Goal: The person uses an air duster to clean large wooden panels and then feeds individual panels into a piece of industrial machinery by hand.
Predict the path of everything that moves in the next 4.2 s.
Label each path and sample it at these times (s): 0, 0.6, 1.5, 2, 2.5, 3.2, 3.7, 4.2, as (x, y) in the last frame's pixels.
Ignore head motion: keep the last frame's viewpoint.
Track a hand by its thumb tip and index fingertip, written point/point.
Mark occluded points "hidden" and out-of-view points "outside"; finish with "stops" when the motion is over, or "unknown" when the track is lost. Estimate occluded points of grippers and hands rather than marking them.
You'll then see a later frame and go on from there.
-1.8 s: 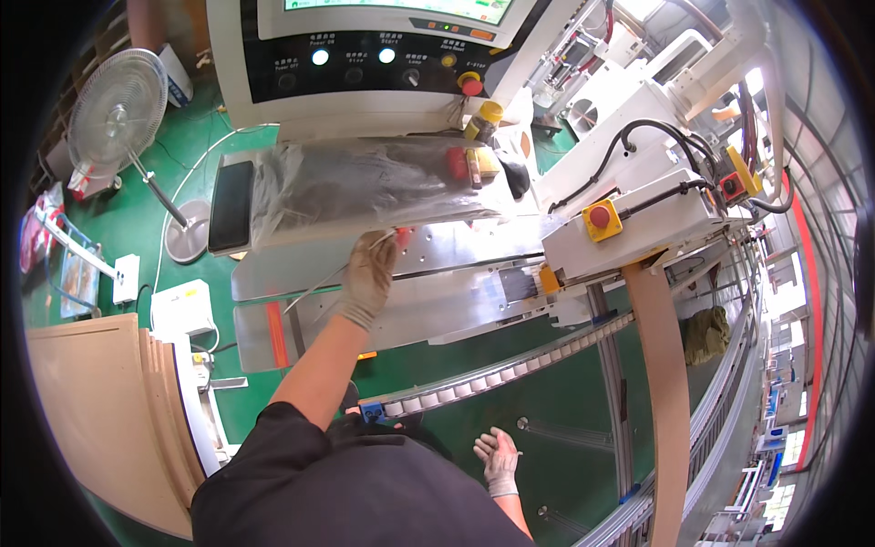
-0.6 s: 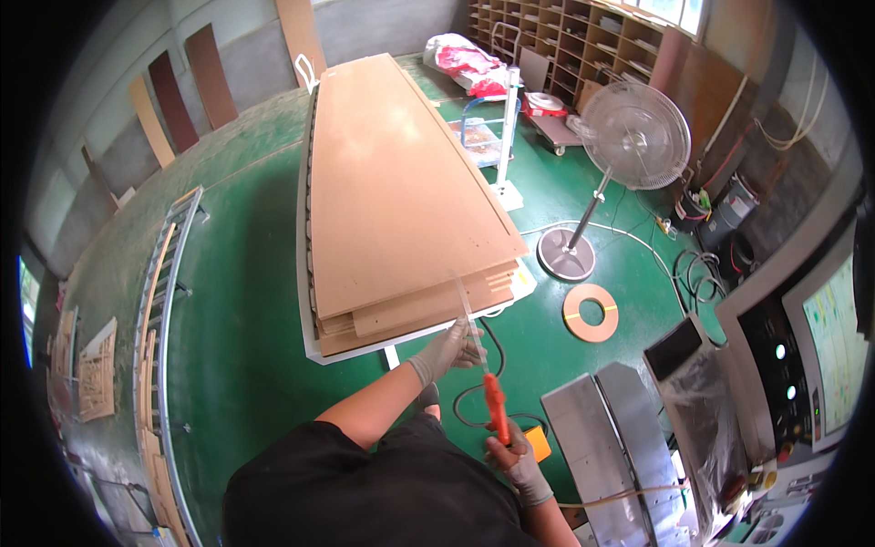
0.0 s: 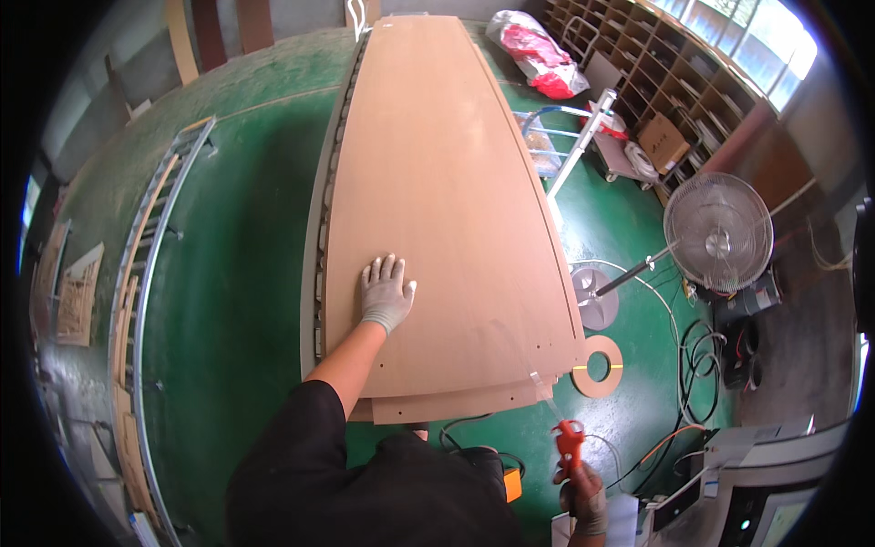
orange air duster gun with long nozzle: (569, 438) (553, 205) (457, 150) (533, 251) (563, 378) (552, 403) (613, 284) (539, 162)
left hand: (410, 285)/(397, 262) (473, 277)/(459, 251) (469, 283)/(456, 259) (470, 269)/(461, 253) (332, 362)/(324, 360) (334, 344)/(323, 352) (497, 277)/(481, 250) (525, 266)/(519, 239)
right hand: (580, 462)/(562, 464) (567, 215)/(557, 226) (472, 167)/(474, 170) (541, 276)/(542, 283) (570, 393)/(573, 399) (569, 408)/(568, 400) (609, 302)/(608, 313) (541, 184)/(541, 187)

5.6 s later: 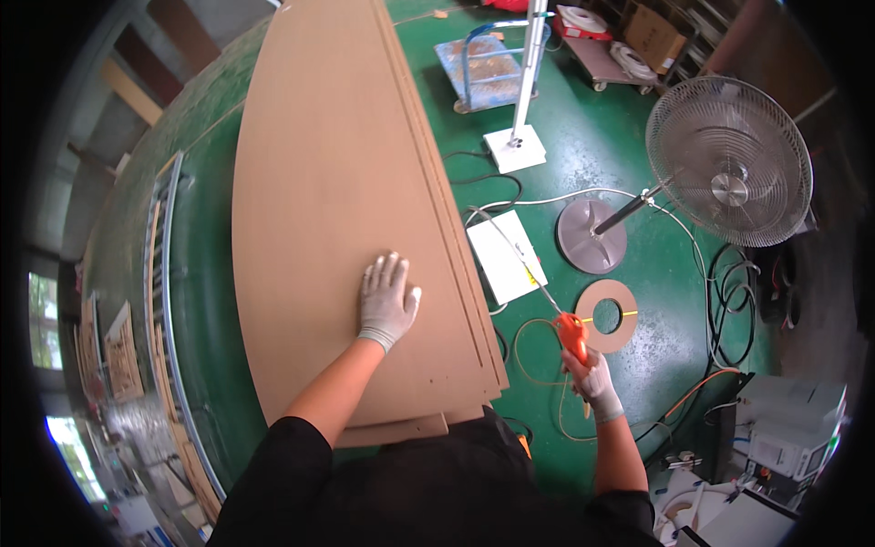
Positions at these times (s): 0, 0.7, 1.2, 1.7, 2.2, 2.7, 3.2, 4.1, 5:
orange air duster gun with long nozzle: (570, 332) (508, 435) (461, 454) (387, 472) (259, 348) (225, 191) (242, 144) (252, 122) (349, 219)
left hand: (418, 294)/(406, 265) (274, 409)/(270, 410) (271, 409)/(282, 410) (267, 403)/(278, 400) (269, 377)/(278, 382) (271, 376)/(281, 385) (274, 383)/(277, 387) (278, 388)/(274, 387) (269, 382)/(276, 389)
right hand: (563, 355)/(566, 365) (513, 447)/(527, 438) (474, 460)/(475, 456) (398, 480)/(404, 473) (264, 354)/(241, 329) (229, 199)/(237, 182) (243, 150)/(261, 145) (256, 130)/(266, 114) (349, 231)/(361, 237)

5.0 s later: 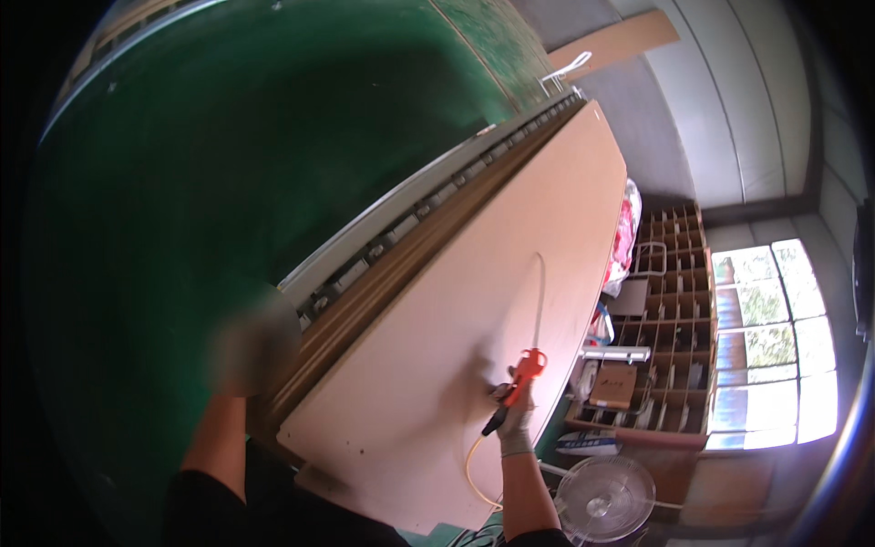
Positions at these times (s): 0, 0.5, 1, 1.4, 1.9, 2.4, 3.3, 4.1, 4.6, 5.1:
orange air duster gun with long nozzle: (529, 366) (485, 525) (492, 522) (545, 439) (605, 312) (579, 380) (466, 546) outside outside outside
left hand: (272, 327)/(258, 332) (320, 310)/(303, 282) (492, 361)/(498, 330) (541, 367)/(554, 343) (537, 371)/(555, 348) (542, 363)/(555, 341) (461, 384)/(475, 357) (427, 408)/(445, 388) (387, 469)/(413, 455) (374, 472)/(401, 456)
right hand: (528, 378)/(507, 372) (473, 539)/(460, 532) (493, 536)/(485, 534) (548, 448)/(532, 449) (605, 317)/(589, 313) (577, 391)/(560, 388) outside outside outside outside

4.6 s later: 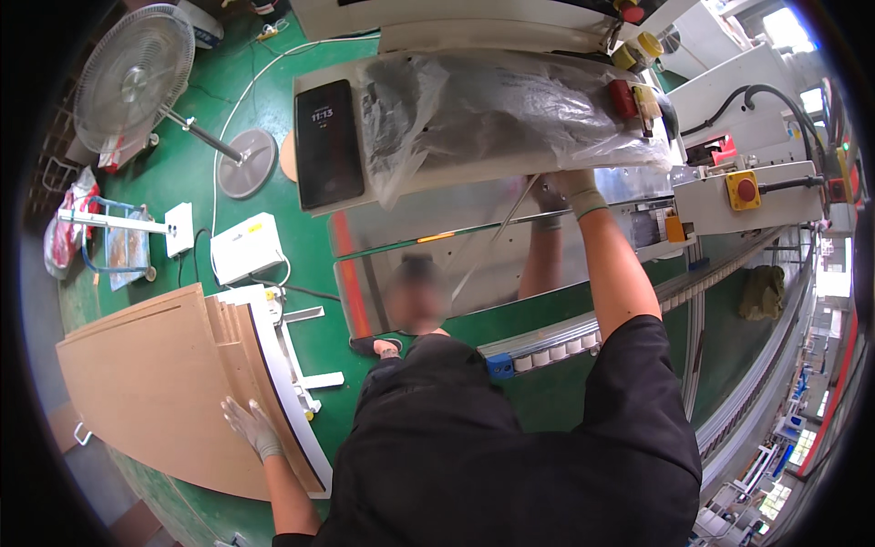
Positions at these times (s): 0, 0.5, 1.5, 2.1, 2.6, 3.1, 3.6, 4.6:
orange air duster gun with long nozzle: (535, 179) (567, 186) hidden hidden hidden hidden hidden hidden
large light brown wooden panel: (144, 390) (144, 390) (144, 390) (144, 390) (144, 390) (137, 401) (147, 435) (238, 453)
left hand: (250, 402)/(229, 397) (258, 414)/(236, 406) (287, 474)/(269, 480) (448, 538)/(452, 535) (288, 533)/(291, 529) (285, 524)/(292, 523) (231, 512)/(238, 506) (234, 528)/(239, 520)
right hand: (543, 161)/(545, 146) (569, 145)/(575, 136) (323, 301)/(316, 278) (240, 360)/(242, 334) (268, 394)/(275, 373) (305, 431)/(316, 422) (314, 488)/(327, 486) outside

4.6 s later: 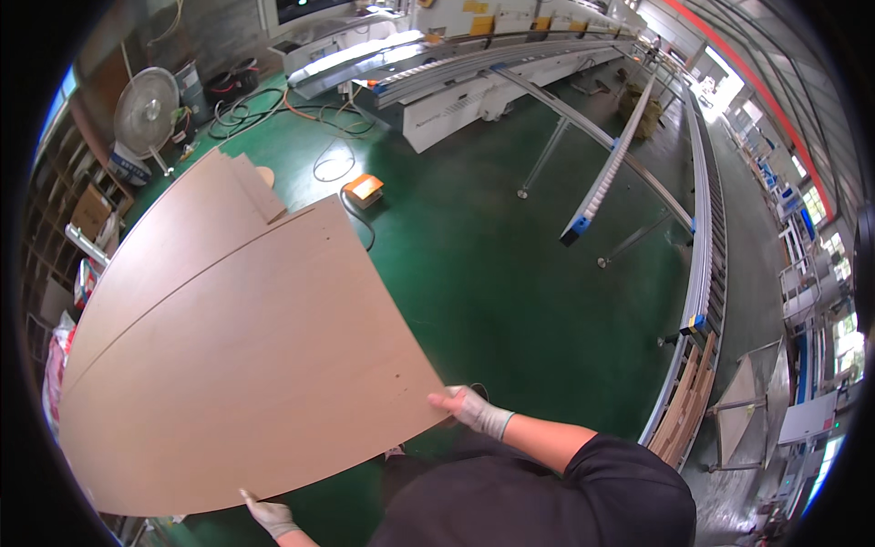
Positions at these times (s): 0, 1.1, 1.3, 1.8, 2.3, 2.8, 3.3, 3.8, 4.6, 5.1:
large light brown wooden panel: (239, 376) (360, 348) (321, 367) (309, 391) (357, 341) (368, 305) (445, 238) (502, 211) (503, 184) (467, 159)
left hand: (239, 487)/(246, 469) (372, 464)/(385, 438) (317, 499)/(323, 474) (247, 528)/(248, 510) (232, 476)/(246, 457) (205, 422)/(217, 403) (280, 316)/(296, 302) (383, 247)/(393, 246) (412, 176)/(426, 176) (352, 123)/(352, 123)
right hand: (430, 396)/(425, 399) (596, 219)/(601, 209) (453, 197)/(455, 182) (325, 214)/(346, 213) (369, 202)/(395, 205) (507, 178)/(523, 186) (621, 212)/(626, 228) (652, 227)/(655, 242) (615, 226)/(626, 220) (580, 295)/(571, 302)

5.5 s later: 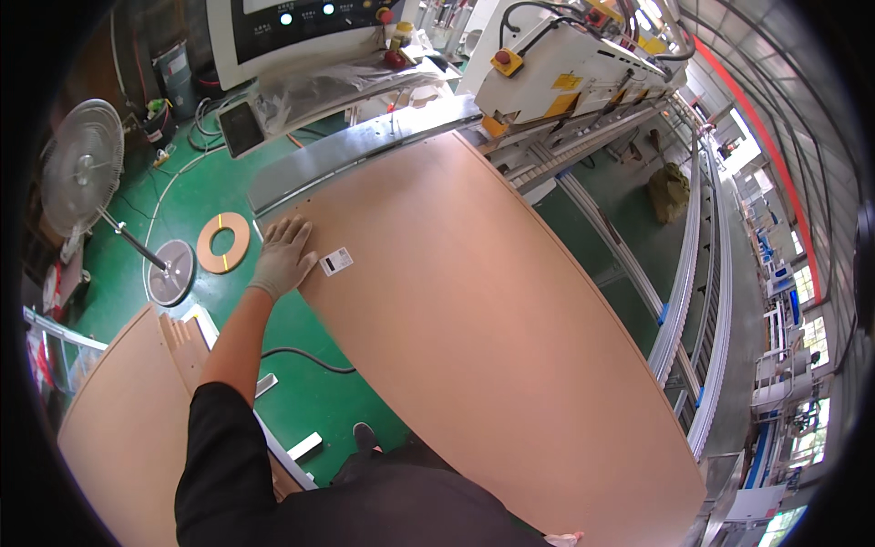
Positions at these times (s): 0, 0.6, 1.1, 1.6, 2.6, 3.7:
large light brown wooden panel: (506, 328) (473, 311) (475, 307) (474, 293) (555, 357) (489, 314)
left hand: (312, 253)/(306, 221) (304, 231)/(306, 202) (298, 226)/(292, 198) (294, 223)/(294, 196) (296, 215)/(292, 190) (298, 222)/(297, 197)
right hand: (581, 515)/(568, 506) (579, 524)/(564, 516) (565, 520)/(550, 504) (564, 515)/(553, 493) (552, 502)/(549, 493) (560, 508)/(548, 494)

